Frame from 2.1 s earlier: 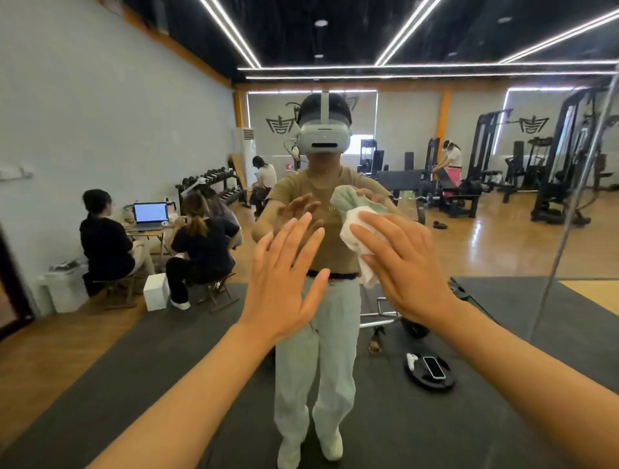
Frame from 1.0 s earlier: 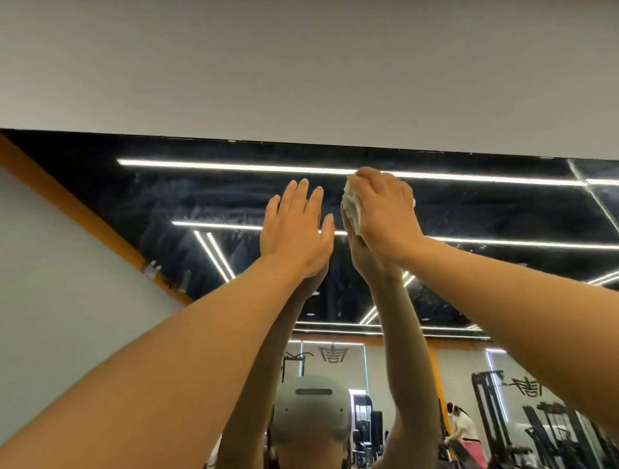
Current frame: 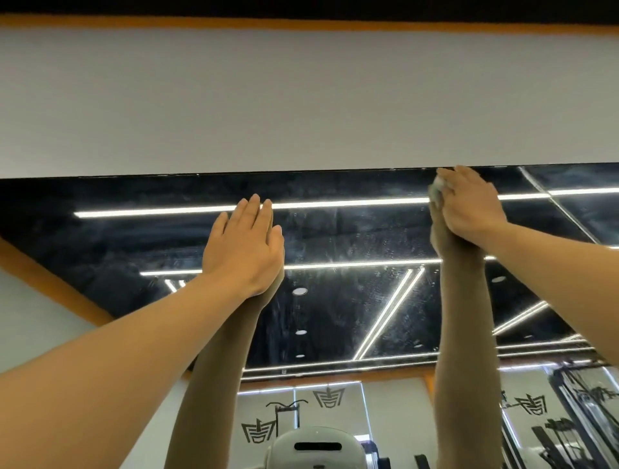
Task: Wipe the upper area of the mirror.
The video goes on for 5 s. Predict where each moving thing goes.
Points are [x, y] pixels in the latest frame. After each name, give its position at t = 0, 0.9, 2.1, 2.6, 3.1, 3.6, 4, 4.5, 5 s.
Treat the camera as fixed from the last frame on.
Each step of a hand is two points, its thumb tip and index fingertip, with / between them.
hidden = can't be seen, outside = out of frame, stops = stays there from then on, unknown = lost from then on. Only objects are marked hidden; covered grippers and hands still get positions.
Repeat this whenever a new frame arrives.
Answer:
crumpled white cloth: [451, 191] [503, 183] [507, 191] [367, 211] [541, 209] [305, 215] [483, 204] [364, 203] [372, 197]
left hand: [272, 223]/[265, 194] [375, 228]/[355, 196] [353, 226]/[325, 200] [321, 263]/[293, 229] [320, 264]/[291, 229] [290, 261]/[258, 227] [288, 273]/[264, 230] [279, 271]/[242, 231] [264, 280]/[232, 238]
right hand: [448, 193]/[438, 180] [499, 186]/[481, 168] [480, 195]/[469, 175] [368, 236]/[340, 202] [517, 206]/[508, 186] [277, 250]/[262, 208] [482, 219]/[469, 194] [328, 218]/[324, 189] [370, 215]/[355, 183]

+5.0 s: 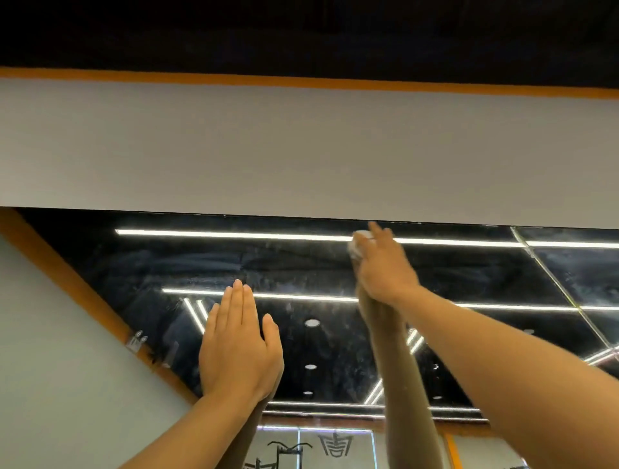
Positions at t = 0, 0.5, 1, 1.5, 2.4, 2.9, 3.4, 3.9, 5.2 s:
crumpled white cloth: [368, 247] [312, 283] [452, 280] [359, 287] [422, 306] [399, 295] [524, 291] [442, 292] [535, 316]
left hand: [264, 313]/[243, 274] [262, 313]/[244, 277] [263, 316]/[244, 286] [262, 313]/[243, 275] [289, 325]/[288, 289] [315, 316]/[293, 287] [398, 354]/[349, 301] [390, 350]/[345, 305] [470, 444]/[426, 377]
right hand: [365, 262]/[354, 233] [284, 306]/[276, 272] [453, 302]/[441, 265] [332, 305]/[326, 267] [404, 318]/[384, 291] [408, 308]/[376, 292] [502, 297]/[475, 275] [441, 304]/[416, 282] [539, 328]/[512, 299]

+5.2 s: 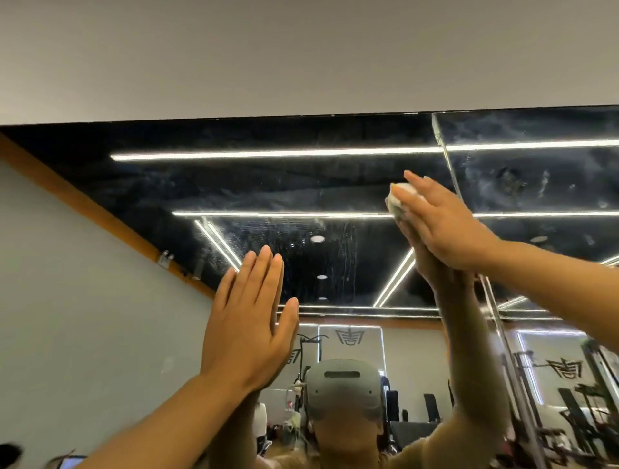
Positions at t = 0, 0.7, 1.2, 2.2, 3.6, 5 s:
crumpled white cloth: [408, 200] [375, 330] [345, 189] [308, 231] [280, 188] [215, 220]
left hand: [292, 297]/[278, 253] [289, 300]/[276, 251] [290, 302]/[275, 254] [223, 330]/[219, 277] [198, 337]/[197, 287] [142, 363]/[150, 312]
right hand: [406, 210]/[393, 186] [377, 367]/[350, 322] [347, 203]/[330, 168] [314, 244]/[295, 213] [257, 195]/[256, 166] [191, 240]/[189, 210]

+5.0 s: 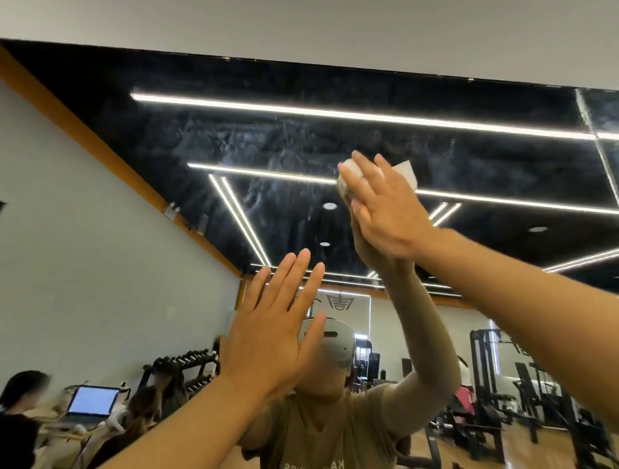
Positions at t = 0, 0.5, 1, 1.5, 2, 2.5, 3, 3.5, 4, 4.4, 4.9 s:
crumpled white cloth: [377, 180] [344, 244] [340, 146] [359, 298] [375, 352] [322, 289] [345, 227] [424, 419] [398, 216] [471, 431] [460, 312]
left hand: [322, 310]/[315, 263] [323, 311]/[316, 265] [320, 312]/[318, 264] [305, 301]/[282, 255] [283, 363]/[272, 305] [278, 368]/[271, 313] [276, 368]/[272, 315] [274, 371]/[270, 315] [272, 372]/[269, 316] [285, 372]/[275, 313] [408, 394]/[388, 336]
right hand: [354, 198]/[342, 166] [345, 262]/[323, 231] [320, 154]/[314, 126] [342, 335]/[322, 294] [340, 384]/[330, 358] [302, 298]/[303, 259] [316, 239]/[317, 205] [393, 460]/[376, 398] [387, 216]/[389, 186] [443, 461]/[421, 401] [448, 325]/[436, 287]

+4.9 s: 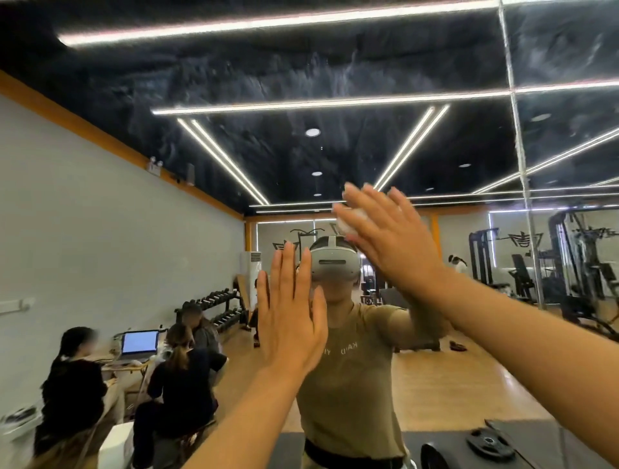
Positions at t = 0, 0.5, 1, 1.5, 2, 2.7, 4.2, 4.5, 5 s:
crumpled white cloth: [360, 220] [393, 252] [422, 233] [463, 172] [514, 377] [457, 213] [453, 240] [467, 353] [444, 274]
left hand: [315, 288]/[300, 249] [315, 291]/[300, 252] [383, 300]/[369, 259] [382, 303]/[367, 261] [416, 353]/[396, 306] [407, 371]/[387, 326] [395, 380]/[386, 336] stops
right hand: [350, 233]/[340, 203] [389, 269]/[376, 229] [416, 247]/[405, 214] [460, 185]/[458, 151] [505, 398]/[484, 359] [452, 223]/[449, 191] [446, 245]/[456, 215] [456, 369]/[462, 331] [430, 286]/[433, 250]

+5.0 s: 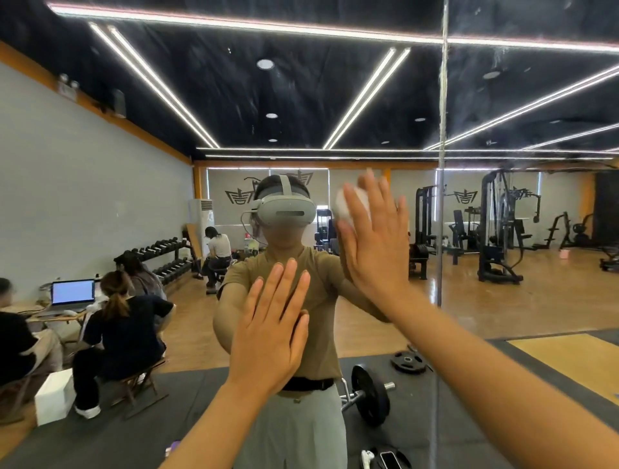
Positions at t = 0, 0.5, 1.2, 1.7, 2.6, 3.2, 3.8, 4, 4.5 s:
crumpled white cloth: [356, 206] [313, 279] [279, 101] [250, 313] [215, 270] [152, 136] [195, 376] [197, 379] [228, 259]
left hand: [302, 311]/[298, 268] [216, 307]/[200, 264] [180, 321]/[174, 274] [178, 322]/[175, 276] [133, 320]/[124, 272] [108, 329]/[100, 283] [111, 355]/[102, 306] [135, 400]/[131, 349] [137, 395]/[130, 348]
right hand: [341, 217]/[348, 182] [304, 304]/[281, 267] [257, 103]/[266, 66] [242, 340]/[210, 312] [217, 293]/[173, 254] [154, 159]/[114, 109] [198, 397]/[153, 372] [192, 391]/[163, 375] [238, 278]/[210, 241]

